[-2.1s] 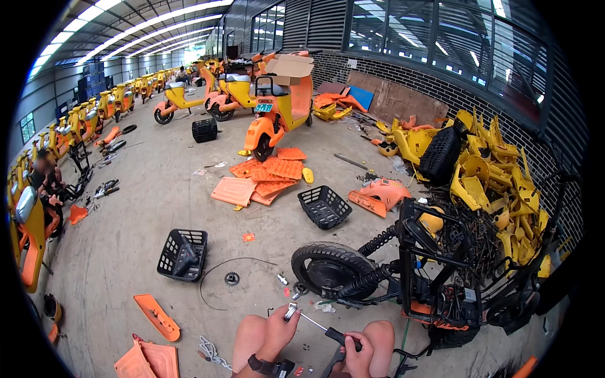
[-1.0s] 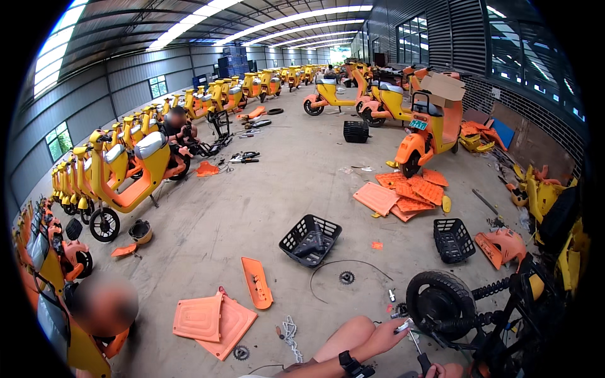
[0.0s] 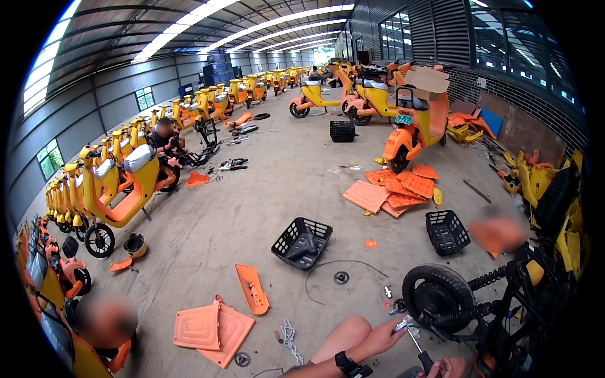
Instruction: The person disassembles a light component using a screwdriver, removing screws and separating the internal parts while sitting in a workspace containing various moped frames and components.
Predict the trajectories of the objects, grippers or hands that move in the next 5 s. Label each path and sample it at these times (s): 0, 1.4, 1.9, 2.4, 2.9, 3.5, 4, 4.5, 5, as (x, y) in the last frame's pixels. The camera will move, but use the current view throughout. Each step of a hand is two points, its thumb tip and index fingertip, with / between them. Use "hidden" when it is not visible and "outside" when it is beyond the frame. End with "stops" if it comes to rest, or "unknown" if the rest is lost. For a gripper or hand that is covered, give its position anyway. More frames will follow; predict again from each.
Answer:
right hand: (435, 367)/(441, 363) (434, 365)/(445, 360) (433, 366)/(445, 360) (431, 367)/(446, 360) (438, 363)/(449, 358) (441, 363)/(452, 358) (441, 364)/(448, 360) (431, 369)/(443, 362) (427, 371)/(442, 363)

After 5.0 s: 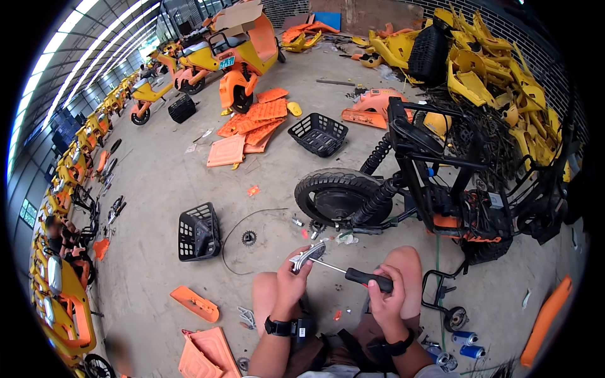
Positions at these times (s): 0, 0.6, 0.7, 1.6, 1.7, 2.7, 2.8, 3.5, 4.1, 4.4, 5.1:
black and red screwdriver: (352, 274) (354, 272) (346, 279) (343, 278) (343, 278) (337, 280) (338, 281) (335, 277) (375, 263) (330, 295) (307, 327)
white and chrome oval light component: (308, 255) (304, 254) (302, 255) (305, 257) (306, 255) (300, 259) (301, 259) (299, 251) (261, 271) (297, 278) (322, 295)
left hand: (310, 263)/(308, 250) (282, 252)/(293, 246) (279, 253)/(291, 246) (282, 252)/(295, 244) (283, 252)/(296, 243) (282, 254)/(295, 248) (283, 253)/(296, 247) (290, 246)/(295, 240) (230, 276)/(239, 264) (273, 280)/(288, 273) (300, 292)/(314, 291)
right hand: (371, 283)/(381, 267) (376, 282)/(384, 272) (371, 285)/(379, 274) (363, 287)/(371, 278) (363, 286)/(371, 278) (358, 286)/(360, 279) (356, 288)/(359, 280) (348, 287)/(353, 274) (395, 274)/(375, 273) (355, 310)/(332, 303) (321, 342)/(307, 341)

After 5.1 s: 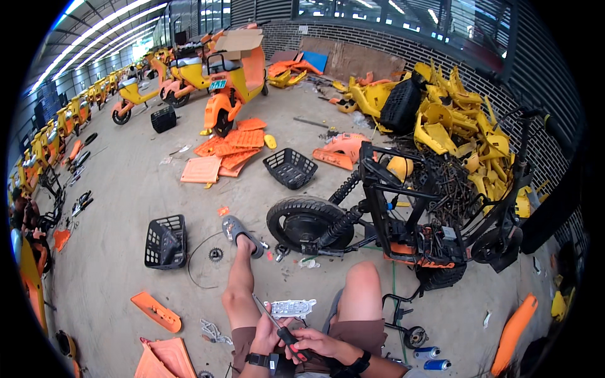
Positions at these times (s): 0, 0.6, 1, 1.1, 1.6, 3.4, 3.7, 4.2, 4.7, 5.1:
black and red screwdriver: (282, 331) (295, 310) (295, 326) (295, 329) (243, 340) (304, 189) (286, 176) (187, 132) (313, 213) (317, 205)
white and chrome oval light component: (290, 308) (269, 307) (280, 304) (279, 303) (265, 303) (248, 215) (251, 224) (256, 258) (268, 238) (268, 236)
left hand: (270, 303)/(282, 304) (258, 306)/(263, 305) (268, 303)/(272, 303) (271, 302)/(274, 301) (268, 304)/(271, 299) (244, 219)/(238, 213) (235, 219)/(248, 217) (244, 229)/(255, 228) (250, 220)/(278, 216) (240, 222)/(277, 219)
right hand: (295, 344)/(281, 344) (305, 326)/(289, 326) (310, 339)/(297, 338) (311, 341)/(299, 339) (261, 345)/(267, 348) (329, 191)/(321, 188) (312, 185)/(314, 172) (190, 128)/(196, 134) (335, 170)/(322, 185) (355, 171)/(338, 180)

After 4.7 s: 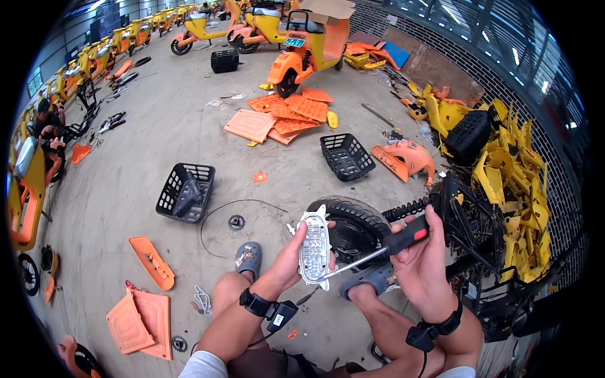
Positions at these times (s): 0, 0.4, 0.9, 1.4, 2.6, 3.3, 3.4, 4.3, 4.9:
black and red screwdriver: (388, 249) (392, 235) (391, 237) (376, 238) (356, 239) (364, 244) (371, 242) (351, 248) (337, 258)
white and chrome oval light component: (315, 248) (316, 247) (319, 247) (308, 237) (292, 241) (291, 243) (283, 236) (294, 241) (293, 238)
left hand: (300, 220)/(335, 225) (287, 218)/(333, 229) (292, 226)/(333, 233) (289, 227)/(296, 202) (273, 223)/(290, 220) (262, 220)/(301, 222) (251, 217)/(293, 208) (269, 221)/(307, 218) (267, 220)/(302, 218)
right hand: (433, 207)/(411, 218) (451, 216)/(427, 217) (439, 228)/(422, 223) (415, 246)/(410, 228) (385, 242)/(393, 220) (394, 258)/(411, 220) (406, 255)/(419, 221) (383, 262)/(394, 238) (357, 282)/(374, 255)

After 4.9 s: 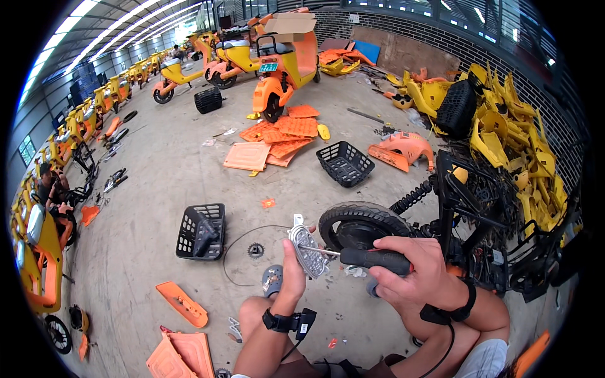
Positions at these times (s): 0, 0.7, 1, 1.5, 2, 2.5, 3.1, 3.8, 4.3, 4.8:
black and red screwdriver: (347, 256) (352, 250) (356, 249) (353, 253) (356, 248) (351, 248) (345, 236) (379, 263) (353, 294) (384, 212)
white and chrome oval light component: (308, 249) (316, 243) (318, 239) (323, 250) (332, 253) (321, 258) (265, 241) (320, 252) (303, 255) (304, 255)
left hand: (281, 239)/(313, 230) (299, 236)/(321, 230) (309, 236)/(328, 250) (319, 240)/(332, 263) (320, 234)/(340, 253) (312, 238)/(328, 256) (257, 232)/(262, 231) (329, 250)/(330, 246) (312, 254)/(314, 248) (309, 247)/(312, 245)
right hand: (371, 273)/(379, 245) (382, 259)/(386, 238) (388, 254)/(389, 233) (380, 260)/(383, 227) (388, 261)/(390, 225) (376, 255)/(380, 227) (377, 234)/(379, 216) (406, 212)/(396, 202) (370, 244)/(355, 237) (438, 193)/(428, 181)

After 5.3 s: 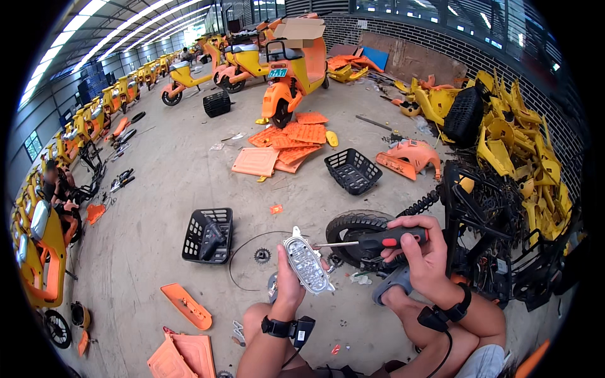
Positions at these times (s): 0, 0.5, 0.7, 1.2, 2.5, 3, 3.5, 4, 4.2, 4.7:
black and red screwdriver: (365, 242) (347, 248) (353, 249) (356, 248) (361, 253) (364, 254) (358, 258) (360, 256) (359, 257) (351, 261)
left hand: (275, 245)/(314, 248) (278, 246)/(317, 243) (285, 247)/(317, 241) (291, 248)/(317, 240) (281, 253)/(314, 238) (282, 250)/(320, 243) (275, 252)/(312, 247) (277, 252)/(313, 248) (277, 252)/(313, 247) (274, 247)/(314, 252)
right hand: (405, 237)/(405, 223) (376, 258)/(383, 240) (380, 259)/(388, 239) (389, 250)/(387, 232) (389, 257)/(391, 230) (389, 264)/(391, 229) (382, 261)/(387, 227) (385, 260)/(391, 223) (385, 262)/(390, 223) (375, 278)/(376, 245)

